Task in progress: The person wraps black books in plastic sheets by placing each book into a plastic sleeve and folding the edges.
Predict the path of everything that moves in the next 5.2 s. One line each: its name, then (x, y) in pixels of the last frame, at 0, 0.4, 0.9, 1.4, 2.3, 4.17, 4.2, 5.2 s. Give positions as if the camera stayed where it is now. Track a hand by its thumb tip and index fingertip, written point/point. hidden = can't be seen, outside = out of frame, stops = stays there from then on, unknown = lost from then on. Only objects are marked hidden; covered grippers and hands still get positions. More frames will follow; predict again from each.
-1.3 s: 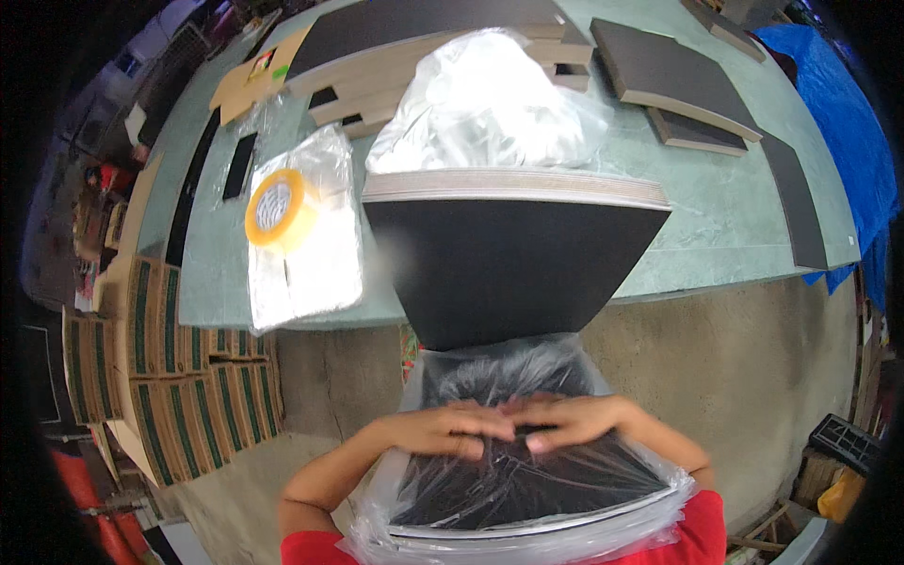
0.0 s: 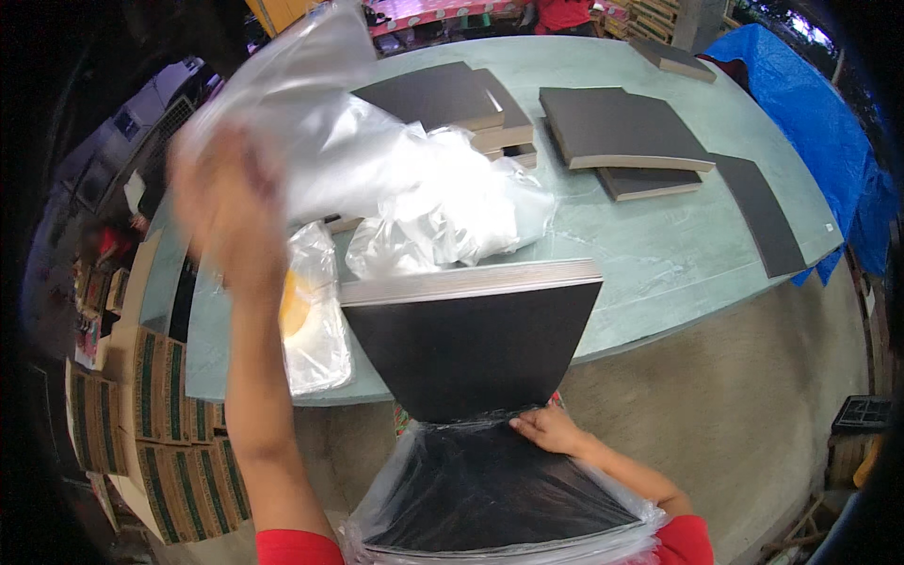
clear plastic sleeve: (304, 120) (425, 437) (394, 428) (393, 421) (417, 491) (503, 491) stops
black board with white back: (473, 350) (473, 350) (473, 350) (473, 350) (473, 350) (505, 483) (505, 483) (497, 482)
left hand: (287, 176)/(283, 174) (426, 401)/(430, 406) (369, 351)/(382, 363) (318, 456)/(324, 427) (427, 419)/(432, 422) (406, 435)/(412, 431) (407, 434)/(411, 431) (429, 158)/(445, 136)
right hand: (508, 429)/(522, 431) (480, 448)/(447, 404) (483, 408)/(466, 386) (485, 400)/(488, 397) (498, 424)/(495, 419) (559, 406)/(555, 402) (556, 400)/(555, 397) (504, 440)/(509, 437)

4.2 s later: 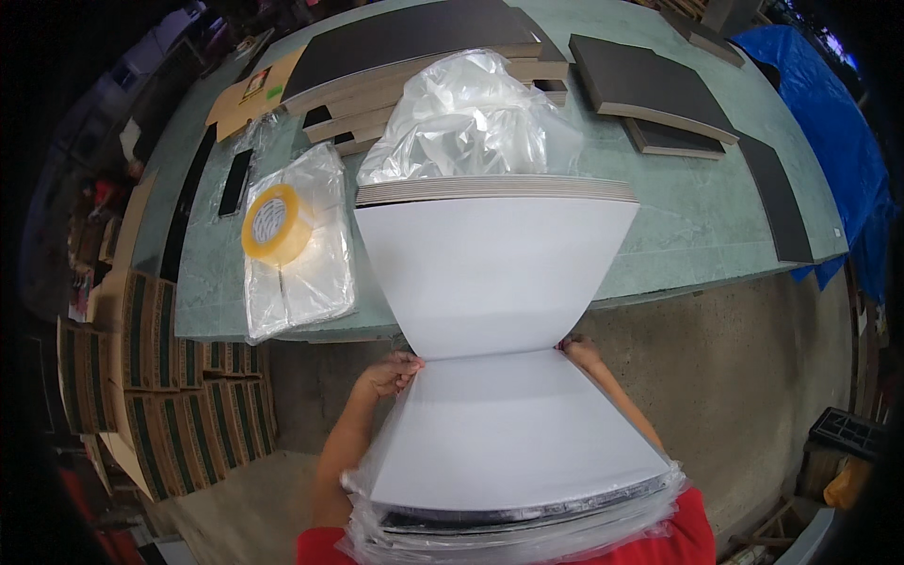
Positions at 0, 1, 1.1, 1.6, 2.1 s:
clear plastic sleeve: hidden hidden (483, 107) (260, 243) (441, 327)
left hand: (410, 372)/(414, 369) (468, 78)/(487, 59) (467, 84)/(487, 65) (367, 381)/(368, 364) (418, 262)/(430, 271)
right hand: (561, 351)/(560, 348) (513, 384)/(517, 381) (510, 380)/(511, 377) (517, 370)/(515, 365) (469, 355)/(456, 337)

